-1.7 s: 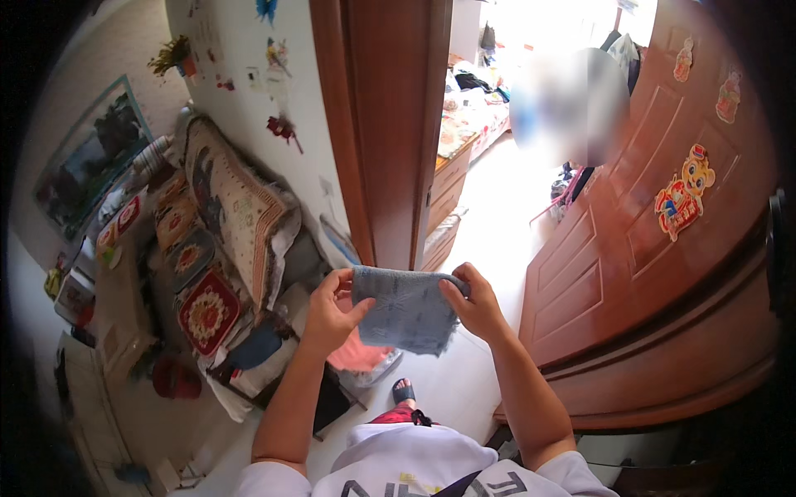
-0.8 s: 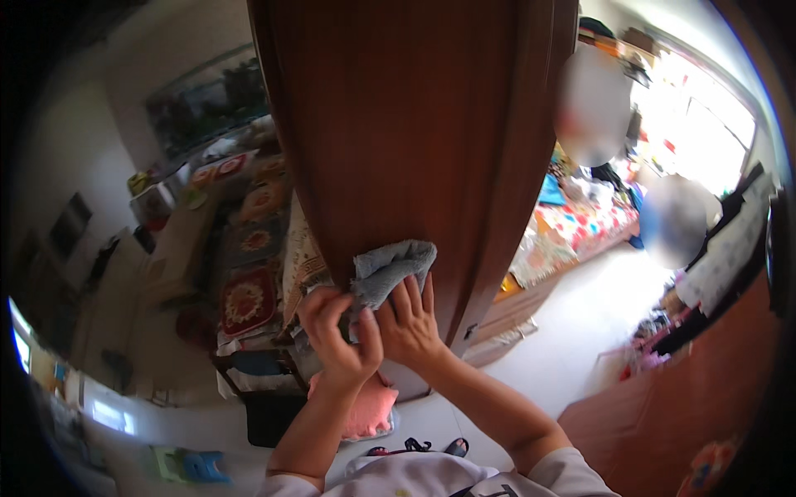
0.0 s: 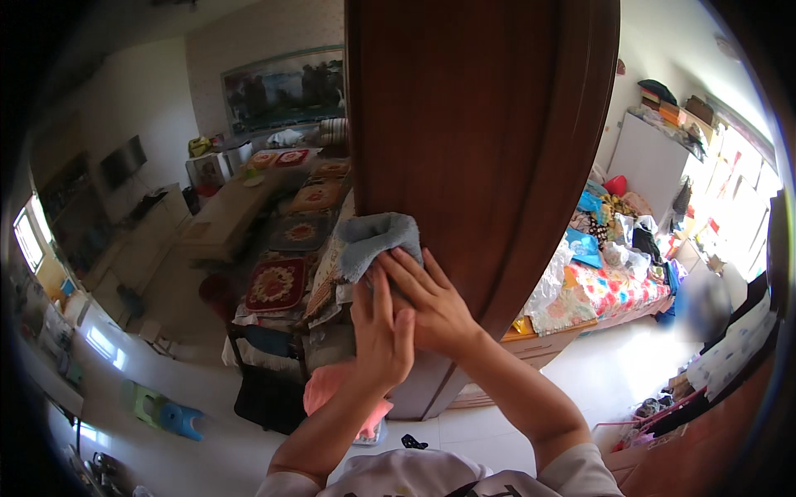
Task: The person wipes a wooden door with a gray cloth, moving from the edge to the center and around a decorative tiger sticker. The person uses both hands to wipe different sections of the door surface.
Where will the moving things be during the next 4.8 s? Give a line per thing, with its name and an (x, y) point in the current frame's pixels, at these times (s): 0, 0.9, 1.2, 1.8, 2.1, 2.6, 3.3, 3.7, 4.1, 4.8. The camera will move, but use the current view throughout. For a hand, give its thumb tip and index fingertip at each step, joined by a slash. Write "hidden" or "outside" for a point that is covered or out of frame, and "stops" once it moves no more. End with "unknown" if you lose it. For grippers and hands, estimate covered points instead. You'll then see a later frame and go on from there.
gray cloth: (378, 246) (370, 239) (366, 150) (372, 264) (375, 145) (440, 196) (489, 193) (528, 158) (483, 275) (480, 231)
left hand: (409, 311)/(375, 262) (403, 281)/(358, 238) (404, 151)/(338, 100) (420, 277)/(374, 240) (421, 136)/(375, 60) (461, 228)/(495, 183) (498, 198)/(521, 149) (559, 181)/(586, 130) (494, 307)/(510, 278) (505, 257)/(510, 213)
right hand: (390, 314)/(377, 278) (524, 250)/(557, 223) (518, 253)/(556, 225) (512, 254)/(550, 225) (502, 257)/(541, 226) (494, 265)/(533, 230) (472, 294)/(506, 262) (473, 295)/(506, 262) (477, 307)/(500, 282) (475, 311)/(509, 282)

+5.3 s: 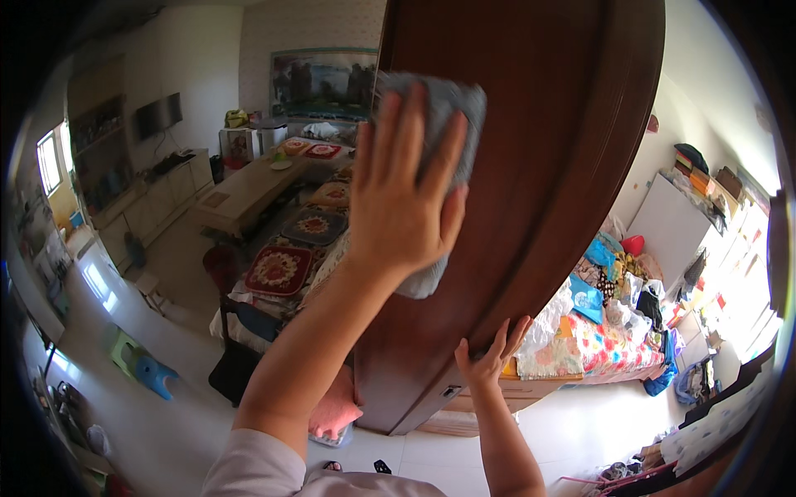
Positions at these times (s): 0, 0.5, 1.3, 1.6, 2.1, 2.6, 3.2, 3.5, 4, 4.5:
gray cloth: (425, 174) (374, 287) (380, 269) (369, 346) (373, 287) (368, 376) (363, 319) (366, 353) (362, 380) (372, 348)
left hand: (459, 184)/(462, 115) (389, 290)/(347, 253) (398, 267)/(360, 220) (378, 350)/(354, 323) (396, 308)/(355, 260) (380, 383)/(356, 354) (385, 348)/(361, 302) (385, 375)/(360, 340) (367, 395)/(355, 364) (389, 370)/(370, 344)
right hand: (465, 340)/(506, 318) (464, 339)/(506, 317) (477, 339)/(519, 320) (478, 334)/(518, 317) (485, 338)/(527, 323) (487, 340)/(524, 325) (489, 339)/(533, 323) (491, 338)/(532, 323) (484, 336)/(529, 319) (482, 337)/(524, 320)

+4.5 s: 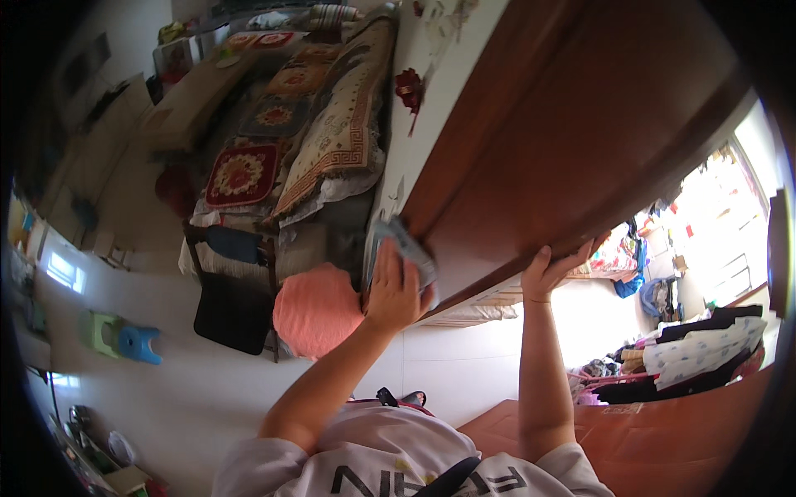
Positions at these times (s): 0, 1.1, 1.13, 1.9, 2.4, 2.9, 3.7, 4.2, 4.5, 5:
gray cloth: (407, 258) (632, 29) (641, 32) (498, 208) (639, 132) (638, 19) (684, 76) (627, 131) (518, 196) (541, 152)
right hand: (548, 245)/(594, 231) (514, 244)/(558, 226) (513, 244)/(557, 226) (497, 251)/(531, 225) (503, 250)/(544, 227) (501, 247)/(544, 225) (502, 247)/(542, 224) (504, 248)/(545, 225) (508, 256)/(544, 226) (511, 252)/(539, 224)

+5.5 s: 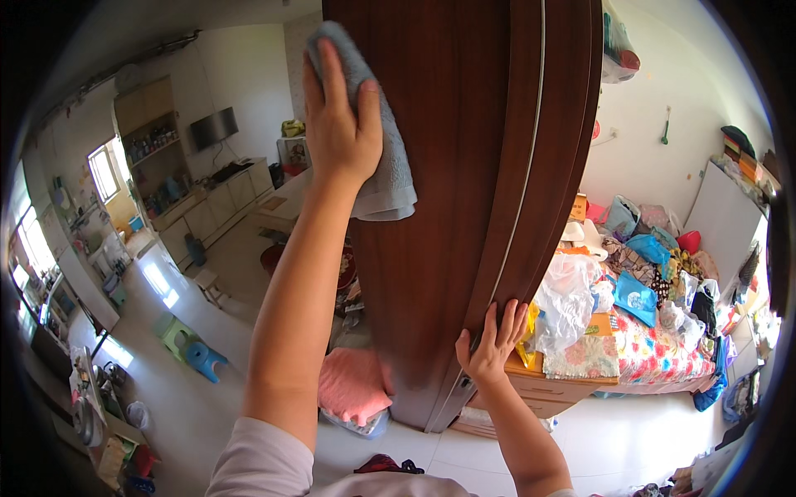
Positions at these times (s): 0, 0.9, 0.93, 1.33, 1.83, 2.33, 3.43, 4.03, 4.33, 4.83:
gray cloth: (367, 130) (378, 251) (379, 239) (409, 125) (449, 256) (407, 358) (416, 361) (425, 263) (402, 314) (443, 376)
left hand: (375, 84)/(331, 40) (385, 225)/(335, 195) (385, 210)/(333, 179) (448, 99)/(408, 38) (468, 280)/(476, 240) (414, 378)/(439, 367) (417, 381)/(432, 364) (387, 296)/(383, 259) (362, 352)/(359, 331) (358, 403)/(356, 389)

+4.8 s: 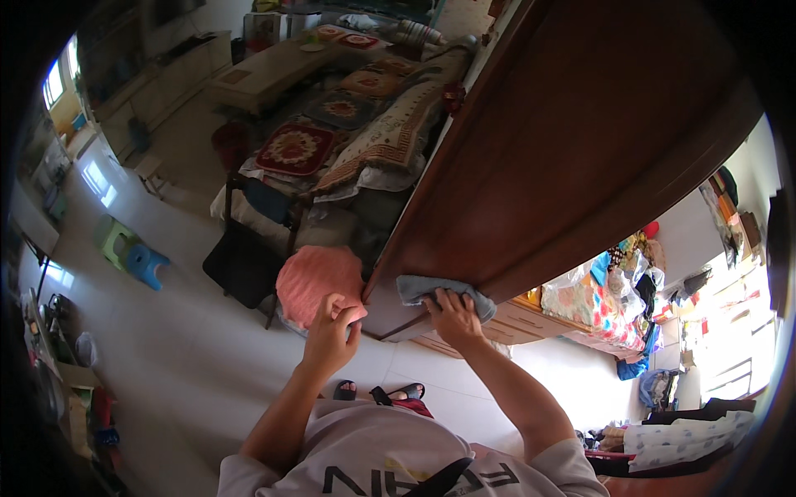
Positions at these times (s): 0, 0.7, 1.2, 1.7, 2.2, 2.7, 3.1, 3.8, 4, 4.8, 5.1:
gray cloth: (444, 294) (479, 261) (475, 297) (676, 139) (679, 129) (553, 225) (481, 280) (520, 265) (589, 213) (616, 213) (516, 270)
left hand: (357, 327)/(357, 310) (367, 350)/(368, 327) (357, 355)/(360, 334) (399, 310)/(410, 287) (491, 216)/(502, 176) (494, 216)/(510, 178) (501, 216)/(517, 179) (499, 217)/(517, 181) (496, 215)/(509, 181) stops
right hand: (435, 313)/(428, 297) (483, 282)/(474, 265) (470, 313)/(467, 302) (649, 180)/(686, 157) (654, 141)/(692, 102) (522, 245)/(549, 215) (475, 297)/(477, 278) (516, 282)/(520, 259) (573, 239)/(594, 206) (581, 230)/(620, 204) (491, 291)/(505, 271)

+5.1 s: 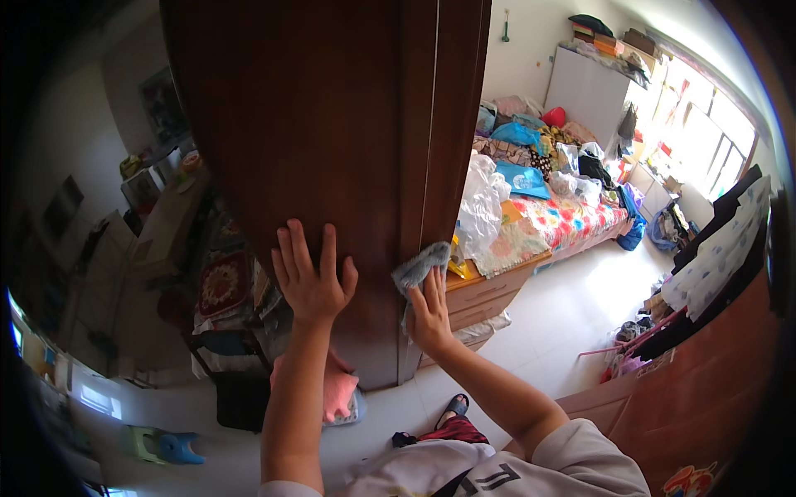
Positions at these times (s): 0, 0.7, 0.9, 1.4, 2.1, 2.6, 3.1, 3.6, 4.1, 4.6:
gray cloth: (420, 273) (421, 209) (433, 86) (449, 92) (412, 283) (466, 48) (438, 190) (460, 52) (445, 143) (419, 229)
left hand: (345, 257)/(328, 222) (343, 258)/(320, 224) (340, 259)/(316, 225) (338, 263)/(314, 228) (354, 258)/(325, 226) (405, 254)/(381, 218) (409, 260)/(379, 223) (406, 263)/(376, 226) (408, 265)/(373, 228) (402, 260)/(370, 223)
right hand: (415, 304)/(408, 282) (400, 252)/(409, 209) (401, 129)/(416, 63) (416, 124)/(442, 68) (407, 315)/(407, 294) (441, 67)/(481, 5) (419, 231)/(438, 178) (437, 71)/(466, 9) (432, 172)/(442, 112) (407, 274)/(423, 227)

